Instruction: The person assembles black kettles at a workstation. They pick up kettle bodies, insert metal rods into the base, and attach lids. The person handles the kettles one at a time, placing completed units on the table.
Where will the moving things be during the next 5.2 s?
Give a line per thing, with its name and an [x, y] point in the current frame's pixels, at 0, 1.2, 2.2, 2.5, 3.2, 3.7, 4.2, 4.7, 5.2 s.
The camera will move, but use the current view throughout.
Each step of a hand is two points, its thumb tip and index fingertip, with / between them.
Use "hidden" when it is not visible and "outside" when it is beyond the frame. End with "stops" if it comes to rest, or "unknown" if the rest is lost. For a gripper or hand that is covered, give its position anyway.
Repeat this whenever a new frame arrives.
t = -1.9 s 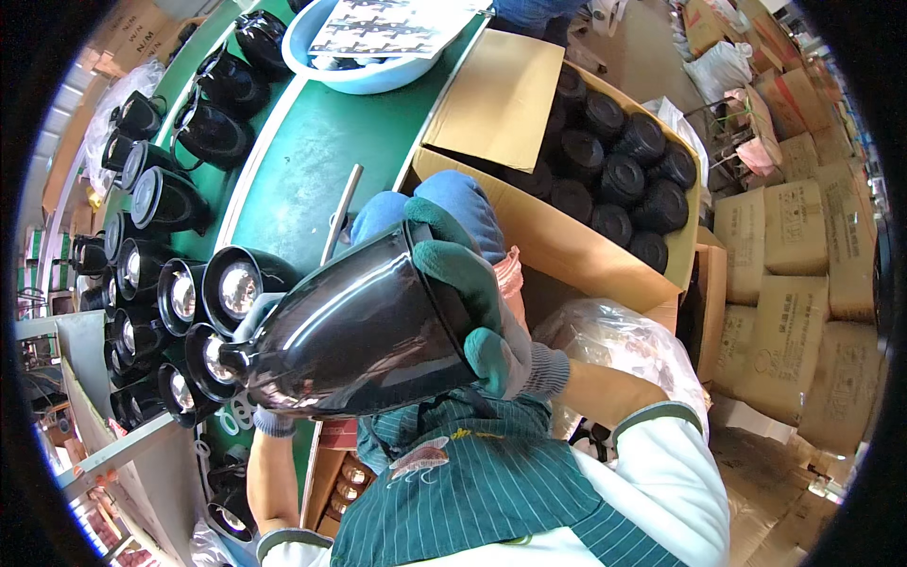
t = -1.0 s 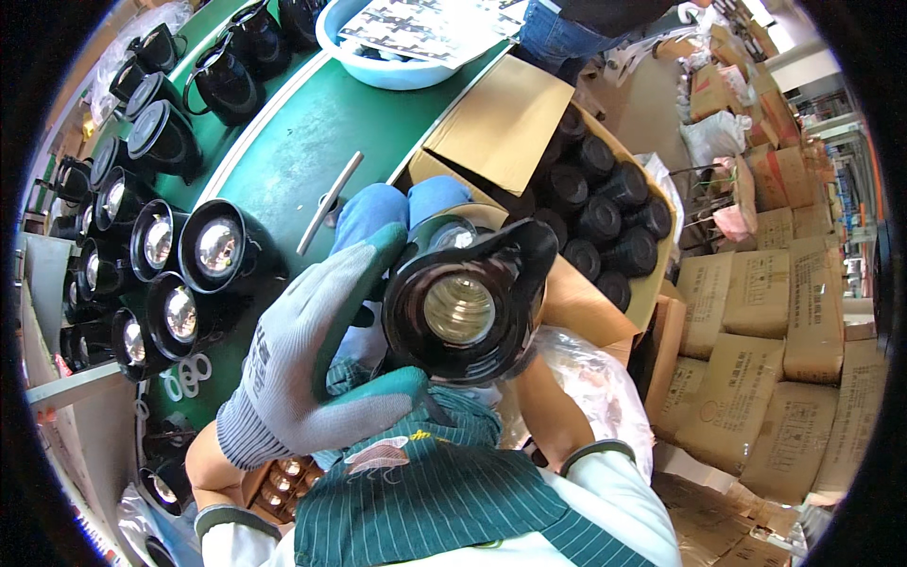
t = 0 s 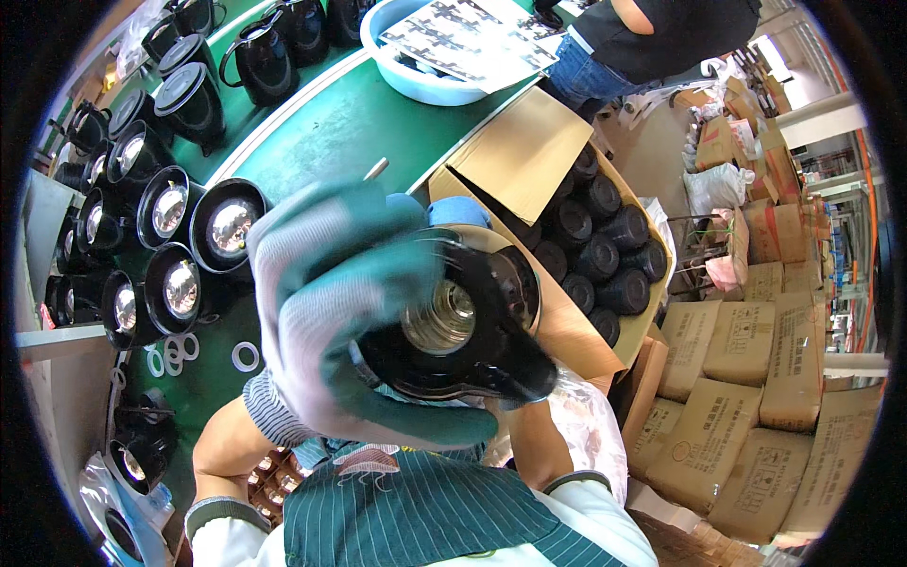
black kettle body: [461, 319] [455, 277] [432, 327] [451, 332] [485, 324] [485, 337] [452, 463] [469, 384] [465, 286]
silvered glass liner: [439, 318] hidden [408, 325] [424, 313] [459, 309] [454, 322] [445, 345] [436, 366] hidden
left hand: [467, 392]/[449, 286] [399, 359]/[356, 194] [465, 413]/[460, 230] [455, 415]/[438, 204] [450, 409]/[394, 318] [487, 369]/[396, 193] [452, 503]/[503, 408] [501, 414]/[466, 291] [425, 379]/[374, 281]
right hand: [542, 285]/[475, 261] [586, 238]/[526, 208] [557, 247]/[491, 220] [480, 323]/[494, 273] [561, 267]/[470, 225] [550, 277]/[468, 246] [510, 286]/[439, 272] [530, 304]/[477, 268] [594, 231]/[532, 221]

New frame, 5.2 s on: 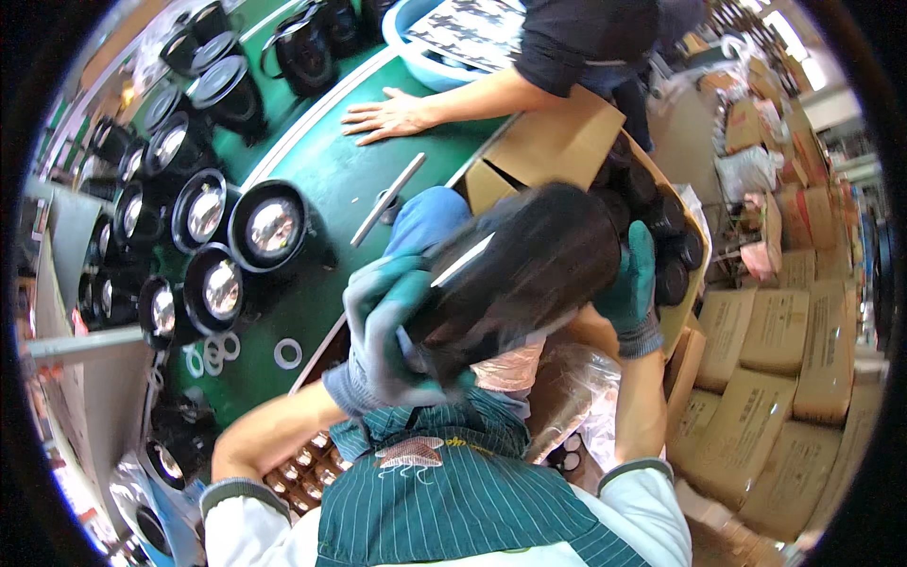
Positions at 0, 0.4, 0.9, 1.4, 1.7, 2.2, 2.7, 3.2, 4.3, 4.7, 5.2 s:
black kettle body: [510, 276] [484, 297] [490, 300] [488, 296] [517, 308] [474, 328] [491, 305] [485, 287] [490, 322] [473, 332] [477, 339]
round black base cap: [602, 234] [520, 233] [499, 268] [497, 274] [588, 291] [561, 342] [595, 304] [585, 277] [525, 256] [484, 296] [484, 296]
left hand: [473, 370]/[422, 274] [459, 384]/[410, 309] [494, 322]/[483, 246] [475, 331]/[438, 224] [421, 310]/[418, 259] [373, 280]/[397, 263] [349, 288]/[320, 226] [365, 257]/[390, 242] [428, 321]/[425, 299] [470, 344]/[467, 271] [393, 222]/[392, 197]
right hand: [633, 218]/[572, 209] [526, 249]/[517, 222] [499, 272]/[491, 236] [481, 323]/[470, 241] [581, 345]/[566, 255] [528, 430]/[543, 304] [517, 384]/[550, 258] [568, 315]/[579, 225] [507, 265]/[492, 248] [506, 275]/[483, 268] [533, 296]/[498, 289]

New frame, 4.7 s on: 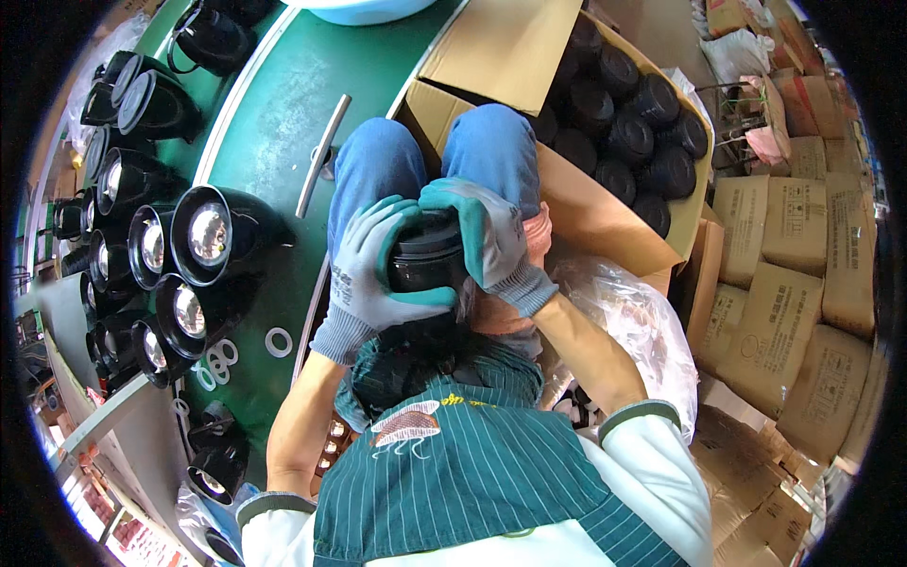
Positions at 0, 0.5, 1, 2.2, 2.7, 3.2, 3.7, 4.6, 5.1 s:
black kettle body: [425, 291] [427, 302] [418, 343] stops
round black base cap: [428, 244] [423, 247] [425, 296] stops
metal T-handle wrench: [323, 156] [323, 156] [323, 129] [419, 248] [475, 266] [405, 204] [394, 225] [363, 271] [384, 234]
left hand: [442, 294]/[415, 212] [308, 187]/[311, 156] [324, 148]/[310, 143] [359, 262]/[370, 240] [534, 200]/[527, 215] [438, 252]/[393, 217] [408, 287]/[362, 239] [362, 196]/[393, 167] [455, 172]/[458, 173]
right hand: [457, 209]/[436, 203] [498, 226]/[458, 225] [495, 193]/[470, 167] [471, 185]/[427, 185] [468, 438]/[474, 397] [365, 396]/[327, 352] [467, 189]/[436, 169] [467, 300]/[468, 315] [402, 399]/[406, 356]

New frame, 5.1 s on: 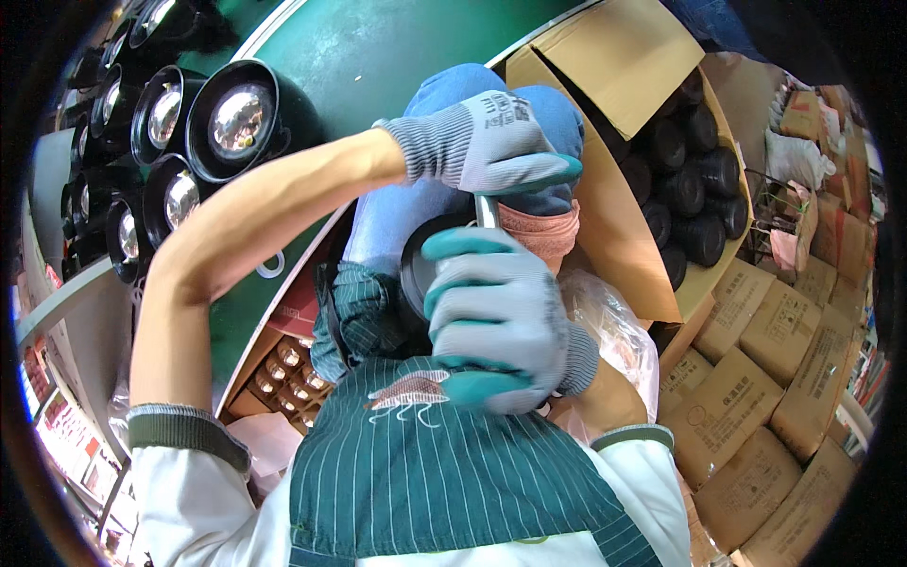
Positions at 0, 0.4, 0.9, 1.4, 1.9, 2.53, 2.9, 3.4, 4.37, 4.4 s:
black kettle body: [418, 305] [418, 305] [436, 323] [436, 306] [436, 306] [436, 306] [436, 306] [448, 293] stops
round black base cap: [425, 262] [425, 262] [425, 262] [425, 262] [425, 262] [425, 262] [425, 262] [462, 231] [437, 148] [430, 121]
metal T-handle wrench: [486, 213] [487, 239] [428, 241] [374, 249] [358, 256] [427, 15] [398, 2] [388, 25] stops
left hand: [558, 166]/[547, 162] [500, 143]/[509, 84] [471, 203]/[403, 179] [387, 274]/[349, 164] [372, 300]/[365, 173] [440, 52]/outside [411, 37]/outside [329, 207]/[412, 107] [396, 132]/[397, 105] [380, 104]/[376, 81]
right hand: [438, 400]/[455, 352] [710, 214]/[555, 95] [583, 302]/[575, 223] [466, 173]/[437, 128] [352, 133]/[337, 164] [561, 185]/[551, 139] [576, 225]/[578, 170] [612, 198]/[561, 132] [485, 298]/[519, 162] [480, 303]/[514, 166]

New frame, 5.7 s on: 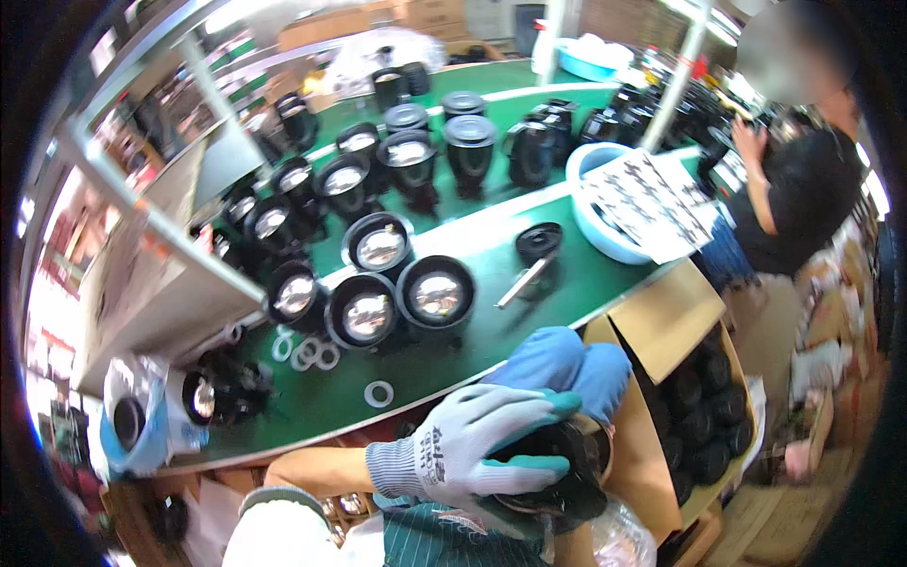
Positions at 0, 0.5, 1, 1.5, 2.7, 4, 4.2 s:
black kettle body: [556, 465] [327, 489] [154, 516] [171, 518] stops
silvered glass liner: hidden [580, 364] [454, 420] [374, 435] [309, 488] hidden hidden
left hand: [520, 515]/[560, 469] [268, 504]/[281, 503] [156, 543]/[157, 526] [345, 500]/[278, 444] [296, 497]/[316, 470] [334, 414]/[311, 396] [386, 404]/[338, 366]
right hand: [567, 442]/[575, 410] [542, 386]/[551, 339] [454, 428]/[436, 406] [408, 406]/[383, 401] [337, 517]/[318, 464] [360, 498]/[343, 464] [361, 507]/[345, 455]

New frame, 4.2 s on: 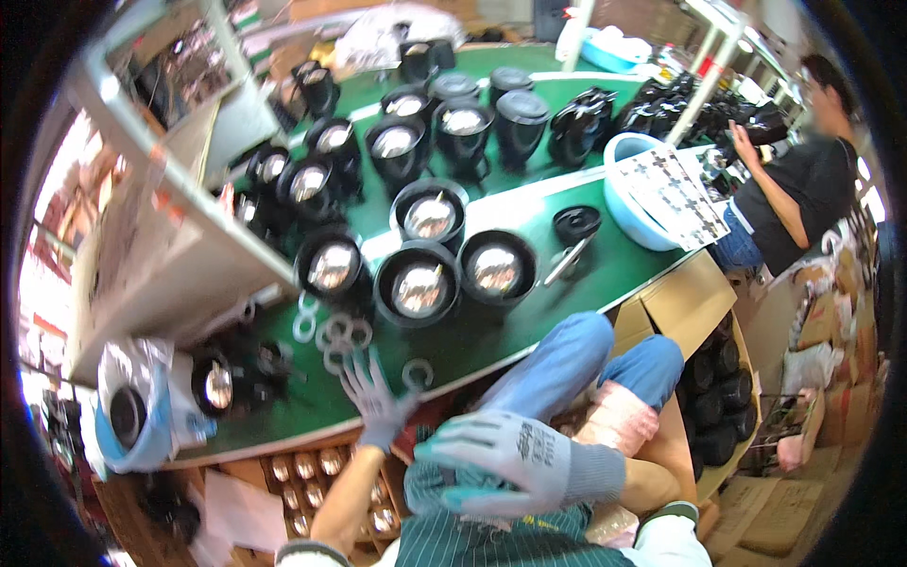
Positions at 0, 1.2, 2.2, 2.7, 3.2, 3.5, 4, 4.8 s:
black kettle body: [463, 133] [491, 130] [540, 348] [541, 338] [596, 375] [578, 380] [564, 401] [604, 402]
round black base cap: hidden hidden hidden [717, 349] [658, 384] [649, 390] [625, 417] [639, 401]
left hand: [420, 387]/[369, 349] [434, 427]/[392, 386] [532, 337]/[541, 332] [505, 346]/[521, 345] [535, 370]/[556, 361] [525, 404]/[547, 382] [524, 384]/[540, 387] [549, 371]/[559, 354]
right hand: [457, 507]/[429, 449] [489, 162]/[496, 140] [697, 363]/[704, 357] [701, 354]/[724, 343] [650, 439]/[658, 375] [627, 454]/[656, 386] [613, 465]/[635, 400] [646, 403]/[629, 366]

